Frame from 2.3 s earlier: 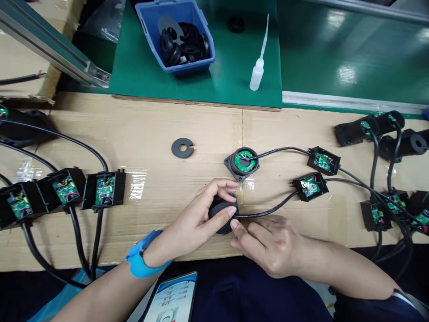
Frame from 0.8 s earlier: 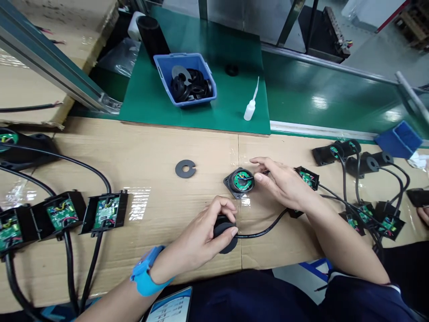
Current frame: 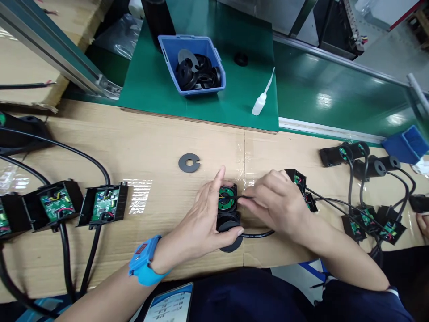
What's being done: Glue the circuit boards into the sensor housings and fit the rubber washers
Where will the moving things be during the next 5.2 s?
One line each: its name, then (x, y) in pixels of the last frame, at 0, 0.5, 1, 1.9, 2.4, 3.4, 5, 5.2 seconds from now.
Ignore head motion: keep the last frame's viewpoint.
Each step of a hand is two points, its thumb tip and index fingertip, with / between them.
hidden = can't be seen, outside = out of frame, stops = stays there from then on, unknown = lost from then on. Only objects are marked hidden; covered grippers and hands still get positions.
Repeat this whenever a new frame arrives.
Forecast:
black slotted rubber washer: (189, 163) (189, 163) (189, 163) (190, 169) (224, 197) (227, 195) (225, 201) (223, 201)
left hand: (240, 227)/(224, 167) (239, 227)/(225, 168) (239, 227)/(229, 169) (203, 178)/(197, 156) (231, 212)/(235, 180) (234, 208)/(233, 191) (224, 197)/(238, 192) (227, 205)/(237, 192)
right hand: (243, 197)/(246, 197) (246, 206)/(247, 207) (246, 202)/(248, 201) (249, 197)/(250, 201) (250, 197)/(251, 201) (239, 222)/(237, 205) (241, 215)/(239, 208) (241, 214)/(242, 210)

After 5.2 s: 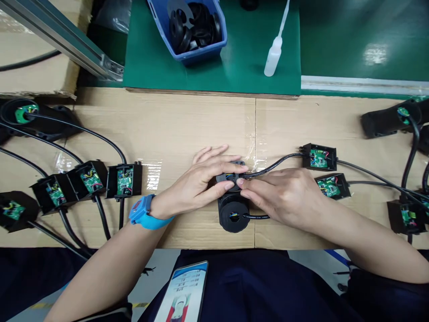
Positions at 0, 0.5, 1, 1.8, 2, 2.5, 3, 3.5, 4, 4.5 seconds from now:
black sensor housing with cable: (230, 179) (232, 182) (236, 178) (234, 177) (236, 178) (239, 176) (233, 177) (238, 174) (238, 171) (231, 176)
black slotted rubber washer: (229, 180) (231, 180) (231, 178) (233, 176) (233, 177) (235, 174) (231, 176) (236, 174) (236, 171) (228, 176)
left hand: (232, 183)/(244, 170) (231, 181)/(244, 169) (232, 181)/(244, 168) (231, 182)/(249, 166) (237, 182)/(250, 166) (244, 177)/(251, 167) (240, 177)/(248, 170) (232, 187)/(236, 178) (229, 203)/(249, 182) (236, 218)/(241, 185)
right hand: (245, 193)/(249, 189) (247, 192)/(248, 184) (260, 174)/(258, 165) (289, 162)/(290, 154) (317, 161)/(316, 159) (278, 189)/(258, 183) (266, 184)/(253, 181) (295, 168)/(298, 169) (297, 171)/(299, 170) (283, 214)/(290, 194)

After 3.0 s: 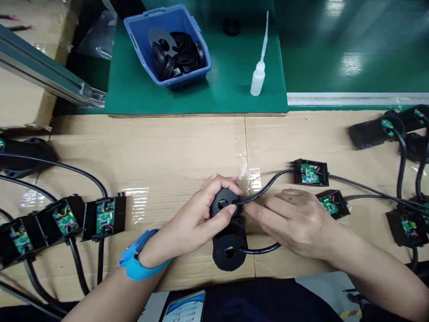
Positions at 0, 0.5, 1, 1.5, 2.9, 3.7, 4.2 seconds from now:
black sensor housing with cable: (229, 248) (229, 248) (229, 248) (229, 243) (233, 186) (234, 173) (236, 172)
black sensor housing with cable: (226, 206) (231, 203) (232, 199) (225, 202) (237, 151) (236, 142) (236, 140)
black slotted rubber washer: (224, 204) (232, 205) (235, 199) (224, 204) (240, 144) (235, 134) (234, 136)
left hand: (233, 205)/(241, 195) (225, 219)/(229, 208) (223, 237)/(243, 212) (233, 246)/(235, 213) (242, 194)/(243, 157) (244, 195)/(248, 147) (243, 188)/(247, 147)
right hand: (261, 212)/(248, 207) (290, 195)/(294, 196) (293, 199)/(295, 198) (283, 256)/(288, 229) (262, 225)/(263, 228) (264, 220)/(268, 221) (252, 210)/(252, 200)

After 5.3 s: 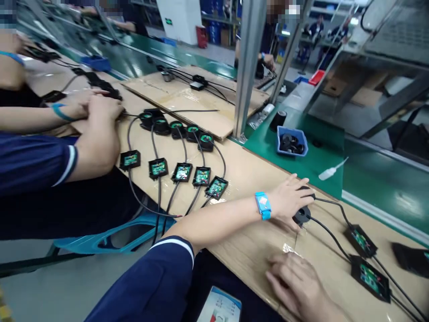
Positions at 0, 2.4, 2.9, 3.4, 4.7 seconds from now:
black sensor housing with cable: (302, 216) (295, 215) (295, 215) (295, 215) (310, 205)
black sensor housing with cable: (303, 195) (306, 198) (306, 198) (306, 198) (319, 191)
black slotted rubber washer: hidden (307, 194) (307, 194) (307, 194) (321, 188)
black sensor housing with cable: hidden (242, 234) (246, 236) (256, 252) (273, 257)
black sensor housing with cable: hidden (271, 212) (268, 218) (275, 232) (283, 231)
left hand: (301, 229)/(314, 206) (239, 260)/(272, 212) (255, 255)/(272, 224) (269, 274)/(285, 237) (299, 203)/(306, 187)

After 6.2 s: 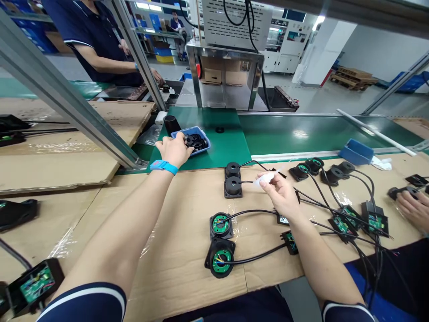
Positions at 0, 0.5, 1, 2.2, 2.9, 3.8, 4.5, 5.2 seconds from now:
black sensor housing with cable: (221, 258) (221, 258) (221, 258) (225, 269) (230, 279) (231, 284) (231, 282) (229, 276)
white glue bottle with long nozzle: (264, 180) (269, 184) (269, 194) (268, 214) (290, 243) (281, 267) (279, 265) (284, 250)
black slotted rubber washer: hidden (189, 168) (187, 204) stops
black slotted rubber washer: hidden (180, 158) (187, 224) (187, 239) stops
left hand: (192, 149)/(186, 142) (186, 166)/(185, 163) (190, 229)/(188, 227) (233, 275)/(232, 269) (243, 287)/(226, 286) (243, 292)/(228, 287) (244, 292)/(229, 288) (242, 291)/(226, 262)
right hand: (260, 182)/(258, 177) (266, 188)/(262, 181) (268, 196)/(259, 190) (270, 210)/(267, 208) (281, 245)/(283, 237) (268, 276)/(270, 264) (267, 274)/(268, 260) (273, 252)/(272, 245)

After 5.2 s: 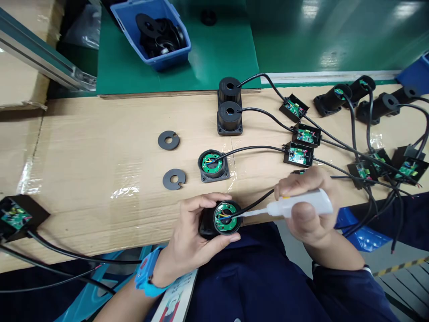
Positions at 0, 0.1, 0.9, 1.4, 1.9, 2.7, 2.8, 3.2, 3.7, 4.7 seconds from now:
black sensor housing with cable: (221, 219) (221, 218) (227, 217) (225, 212) (222, 210) stops
black sensor housing with cable: (213, 165) (213, 165) (213, 165) (213, 165) (211, 165) (200, 172) (200, 172) (200, 174) (199, 173) (217, 171)
white glue bottle with long nozzle: (303, 205) (290, 195) (269, 188) (281, 174) (282, 131) (255, 148) (256, 148) (250, 153) (251, 155) (247, 142)
left hand: (235, 232)/(215, 209) (235, 233)/(216, 210) (236, 228)/(219, 208) (235, 231)/(221, 202) (222, 175)/(207, 154) (205, 176)/(203, 150) (205, 176)/(204, 149) (212, 178)/(209, 151) (212, 179)/(208, 151) (223, 185)/(218, 154)
right hand: (285, 207)/(282, 195) (273, 200)/(275, 193) (248, 197)/(259, 193) (268, 166)/(270, 176) (271, 114)/(274, 135) (235, 151)/(245, 146) (234, 152)/(245, 147) (230, 158)/(242, 148) (229, 164)/(235, 152) (224, 142)/(239, 145)

